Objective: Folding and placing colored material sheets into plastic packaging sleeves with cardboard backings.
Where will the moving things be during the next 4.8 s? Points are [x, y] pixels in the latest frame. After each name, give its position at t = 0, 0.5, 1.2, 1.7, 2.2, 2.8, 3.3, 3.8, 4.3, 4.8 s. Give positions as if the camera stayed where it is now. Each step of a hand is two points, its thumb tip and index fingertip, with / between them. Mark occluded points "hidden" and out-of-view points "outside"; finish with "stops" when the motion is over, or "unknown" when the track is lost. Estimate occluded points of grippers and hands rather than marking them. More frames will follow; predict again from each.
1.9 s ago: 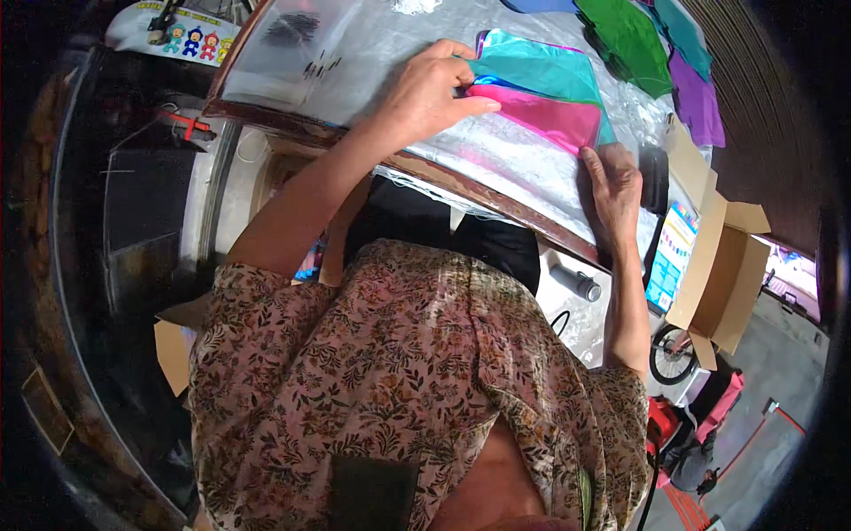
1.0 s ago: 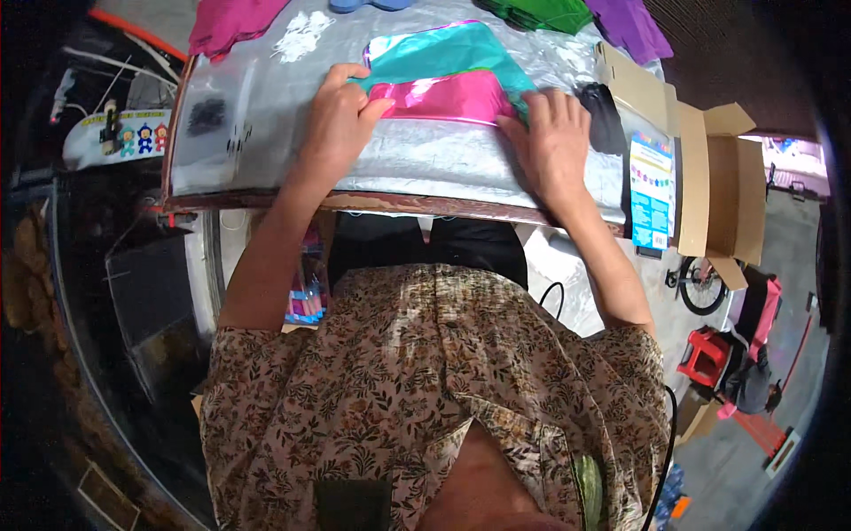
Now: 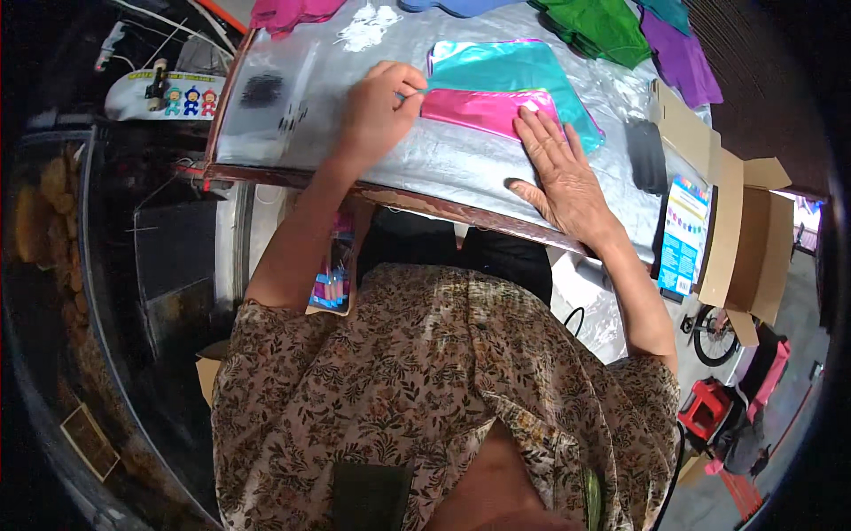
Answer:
pink and teal foil sheet bundle: [499, 90] [499, 89] [518, 94] [531, 97] [518, 100] [525, 101] [516, 108] [516, 105] [514, 104] [510, 92]
left hand: [428, 94]/[420, 86] [507, 123]/[494, 109] [517, 125]/[505, 110] [499, 95]/[507, 85] [494, 94]/[502, 82] [500, 93]/[507, 82] [495, 86]/[499, 72] [509, 72]/[511, 53] [507, 73]/[507, 60] [508, 41]/[508, 27]

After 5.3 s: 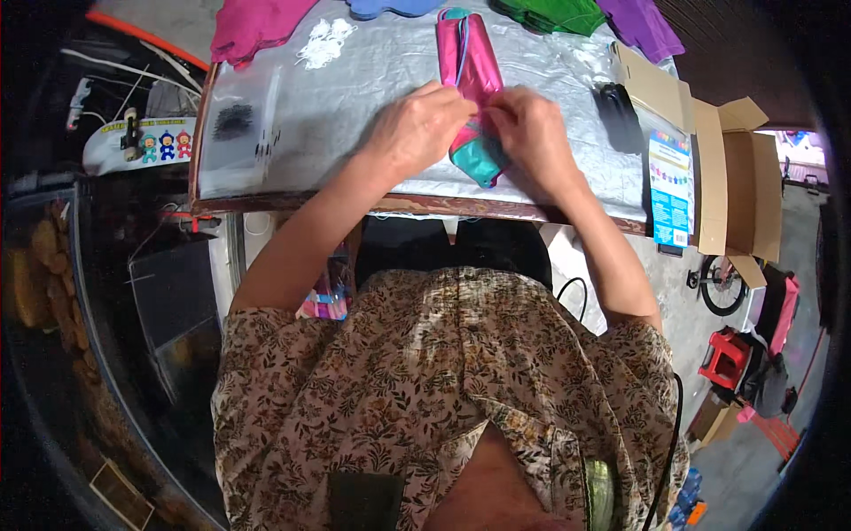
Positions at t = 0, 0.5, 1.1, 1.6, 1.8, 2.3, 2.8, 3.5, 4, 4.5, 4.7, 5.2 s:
pink and teal foil sheet bundle: [472, 93] [483, 105] [485, 113] [491, 117] [493, 104] [482, 100] [476, 102] [475, 99] [468, 64] [460, 48] [463, 46] [464, 59]
left hand: [459, 120]/[472, 105] [461, 140]/[480, 124] [464, 152]/[480, 132] [481, 148]/[492, 134] [477, 136]/[491, 125] [461, 132]/[481, 116] [438, 103]/[459, 100] [441, 120]/[452, 108] [452, 109]/[438, 98] [455, 56]/[411, 59] [459, 47]/[410, 42] [457, 56]/[452, 59]
right hand: [492, 115]/[494, 109] [488, 54]/[518, 66] [450, 65]/[486, 38] [455, 39]/[488, 9] [487, 69]/[515, 51] [522, 108]/[512, 92] [520, 107]/[497, 97] [520, 116]/[501, 101] [500, 96]/[505, 92] [481, 72]/[498, 79] [480, 72]/[496, 76] [500, 80]/[504, 85]

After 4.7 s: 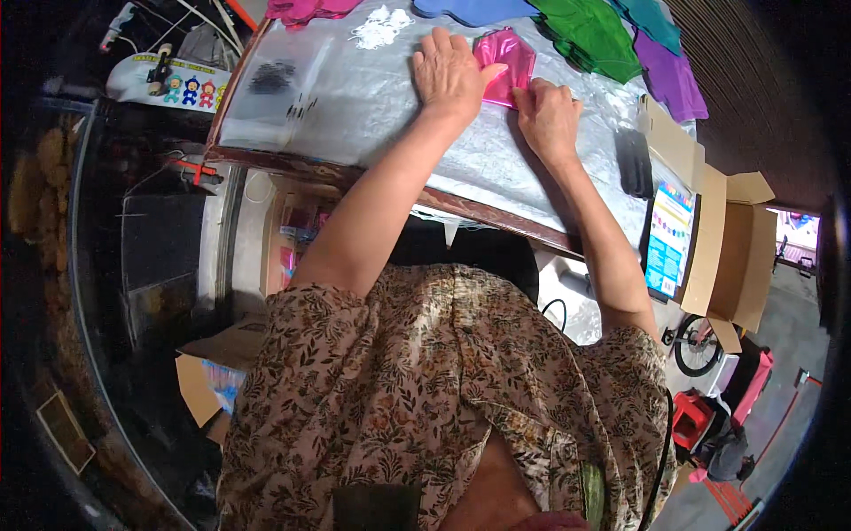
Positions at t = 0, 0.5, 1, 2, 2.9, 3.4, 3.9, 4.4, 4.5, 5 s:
pink and teal foil sheet bundle: [505, 66] [506, 77] [506, 96] [505, 105] [525, 114] [531, 128] [534, 134] [547, 104] [536, 122] [502, 140]
left hand: [501, 66]/[458, 50] [501, 73]/[494, 75] [494, 56]/[508, 65] [493, 65]/[502, 71] [525, 89]/[529, 94] [538, 101]/[539, 107] [519, 111]/[520, 107] [511, 96]/[516, 83] [499, 113]/[505, 103] [473, 168]/[472, 161]
right hand: [515, 94]/[528, 101] [534, 105]/[535, 110] [541, 138]/[538, 142] [538, 116]/[530, 118] [555, 100]/[552, 91] [563, 114]/[558, 115] [562, 125]/[561, 121] [576, 125]/[582, 114] [569, 139]/[575, 124] [534, 179]/[532, 166]

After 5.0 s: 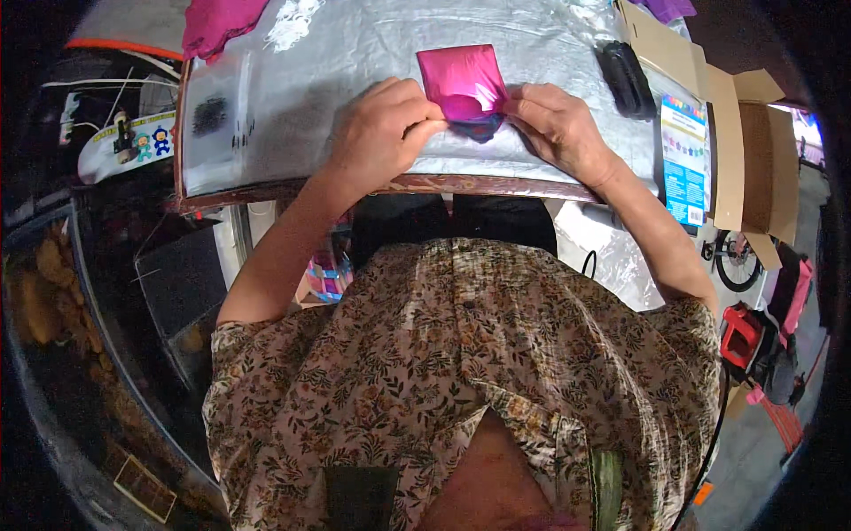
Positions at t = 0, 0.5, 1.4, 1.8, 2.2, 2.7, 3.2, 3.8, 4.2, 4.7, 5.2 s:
pink and teal foil sheet bundle: [463, 88] [459, 81] [458, 77] [462, 77] [458, 76] [461, 71] [469, 72] [480, 67] [479, 72] [497, 82] [535, 41]
left hand: [439, 128]/[436, 121] [443, 114]/[426, 119] [450, 105]/[415, 111] [454, 100]/[417, 109] [439, 102]/[415, 98] [421, 115]/[422, 112] [412, 45]/[425, 42] [425, 29]/[443, 18] [429, 34]/[436, 47] [481, 25]/[474, 24] [531, 81]/[526, 66]
right hand: [515, 120]/[507, 108] [503, 97]/[507, 97] [508, 89]/[515, 94] [500, 126]/[477, 104] [508, 120]/[481, 97] [511, 113]/[481, 94] [503, 56]/[499, 51] [504, 32]/[494, 42] [517, 39]/[501, 61] [514, 62]/[512, 68] [576, 49]/[568, 52]

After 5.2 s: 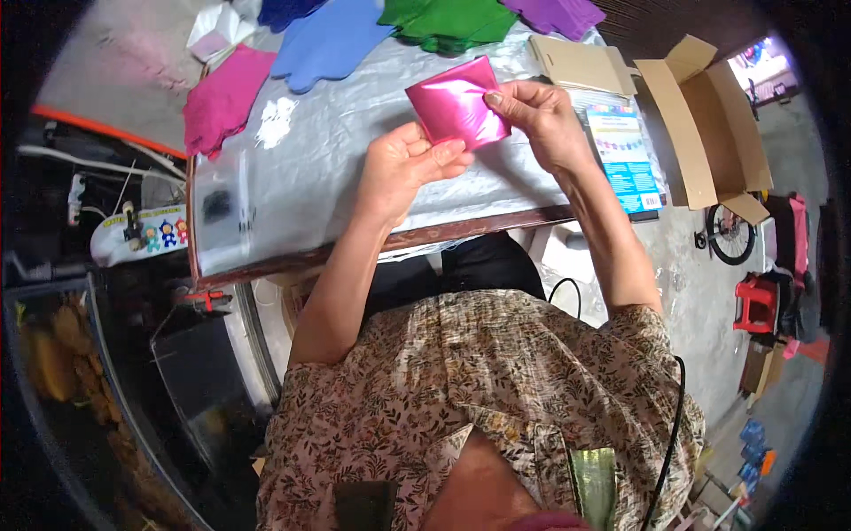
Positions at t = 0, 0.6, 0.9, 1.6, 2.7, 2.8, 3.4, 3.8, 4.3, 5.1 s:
pink and teal foil sheet bundle: [457, 106] [679, 128] [674, 142] [635, 124] [399, 141] [401, 141] [403, 143] [388, 145] [378, 146] [388, 144]
cardboard backing card with blue printed side: [582, 65] [582, 65] [584, 68] [556, 15] [381, 166] [383, 166] [397, 160] [386, 157] [372, 157] [377, 153]
left hand: [459, 142]/[457, 130] [563, 84]/[547, 43] [556, 81]/[540, 40] outside [404, 173]/[394, 119] [406, 176]/[395, 119] [411, 178]/[401, 122] [386, 187]/[369, 118] [367, 197]/[333, 136] [401, 169]/[386, 125]
right hand: [492, 102]/[488, 106] [692, 149]/[684, 139] [691, 161]/[683, 152] [657, 139]/[649, 131] [417, 125]/[422, 127] [420, 125]/[428, 128] [428, 146]/[422, 108] [429, 164]/[408, 120] [420, 164]/[399, 121] [466, 123]/[449, 107]

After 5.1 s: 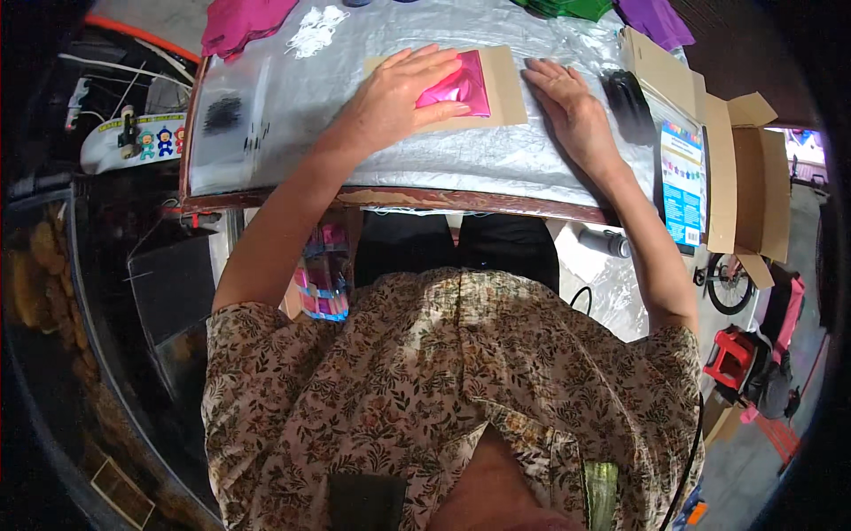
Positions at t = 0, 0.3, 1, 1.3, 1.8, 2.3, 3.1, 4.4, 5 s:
pink and teal foil sheet bundle: [455, 85] [461, 84] [454, 90] [448, 89] [447, 87] [453, 84] [468, 87] [493, 106] [488, 119]
cardboard backing card with blue printed side: [449, 90] [450, 90] [437, 93] [436, 95] [433, 93] [436, 89] [452, 90] [463, 106] [467, 111]
left hand: [463, 116]/[458, 63] [467, 116]/[466, 63] [471, 118]/[465, 61] [455, 111]/[445, 55] [444, 118]/[427, 54] [455, 114]/[432, 46] outside [427, 88]/[438, 72] [462, 114]/[457, 96]
right hand: [543, 90]/[530, 68] [523, 84]/[507, 59] [489, 96]/[477, 59] [488, 98]/[475, 62] [484, 100]/[477, 61] [483, 76]/[494, 75] [500, 93]/[510, 99] [533, 124]/[527, 107] [530, 137]/[520, 124]

